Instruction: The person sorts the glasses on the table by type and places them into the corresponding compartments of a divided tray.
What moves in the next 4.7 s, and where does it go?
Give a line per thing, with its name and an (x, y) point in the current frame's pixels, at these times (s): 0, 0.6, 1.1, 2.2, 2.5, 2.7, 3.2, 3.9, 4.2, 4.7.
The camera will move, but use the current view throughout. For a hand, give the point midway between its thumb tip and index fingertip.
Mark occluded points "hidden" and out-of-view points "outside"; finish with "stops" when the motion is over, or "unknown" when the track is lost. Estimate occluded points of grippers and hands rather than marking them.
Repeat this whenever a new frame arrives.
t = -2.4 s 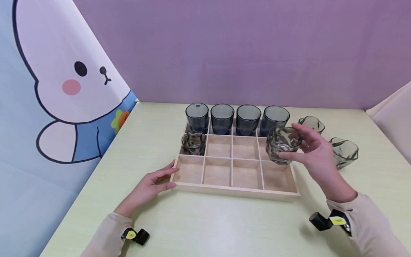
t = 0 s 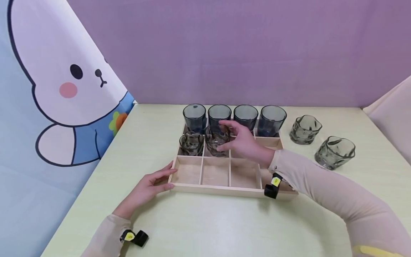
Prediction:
right hand: (216, 135) (216, 144) (218, 142) (259, 137) (273, 134) (281, 133) (306, 131) (336, 129) (343, 132) (338, 144)

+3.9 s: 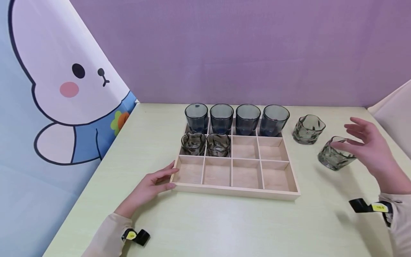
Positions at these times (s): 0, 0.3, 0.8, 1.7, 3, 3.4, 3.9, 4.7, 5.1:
short faceted smoky glass: (336, 153) (336, 153) (336, 153) (336, 154) (307, 148) (295, 149) (275, 148) (259, 146) (253, 143)
right hand: (341, 129) (348, 132) (341, 144) (339, 149) (310, 144) (296, 145) (273, 144) (258, 142) (252, 138)

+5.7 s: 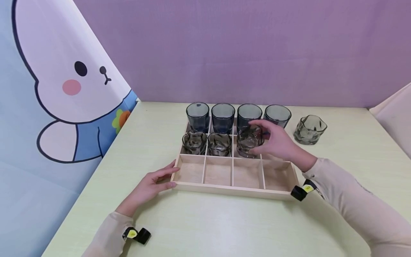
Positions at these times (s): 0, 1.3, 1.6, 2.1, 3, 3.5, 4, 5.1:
right hand: (248, 137) (246, 145) (246, 145) (247, 144) (267, 142) (280, 142) (292, 140) (318, 133)

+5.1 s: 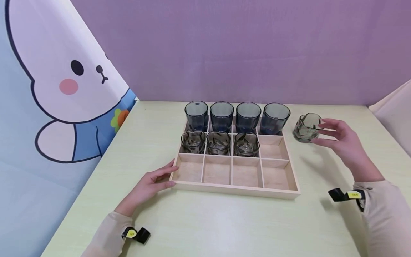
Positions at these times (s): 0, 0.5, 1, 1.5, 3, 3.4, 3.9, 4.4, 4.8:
short faceted smoky glass: (308, 128) (308, 128) (308, 128) (309, 128) (312, 138) (313, 140) (311, 143) (303, 143) (296, 144)
right hand: (317, 131) (317, 125) (312, 122) (310, 123) (313, 135) (314, 137) (312, 140) (305, 142) (297, 144)

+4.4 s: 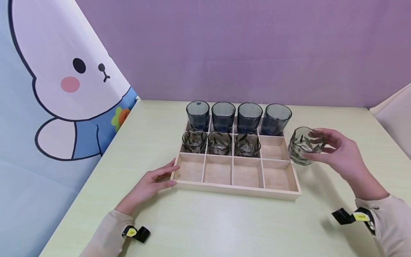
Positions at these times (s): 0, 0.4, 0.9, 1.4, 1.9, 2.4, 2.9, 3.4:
short faceted smoky glass: (306, 146) (299, 146) (287, 147) (278, 145) (277, 143) (278, 142) (276, 145) hidden
right hand: (306, 143) (298, 145) (287, 144) (279, 142) (278, 137) (280, 136) (276, 142) unknown

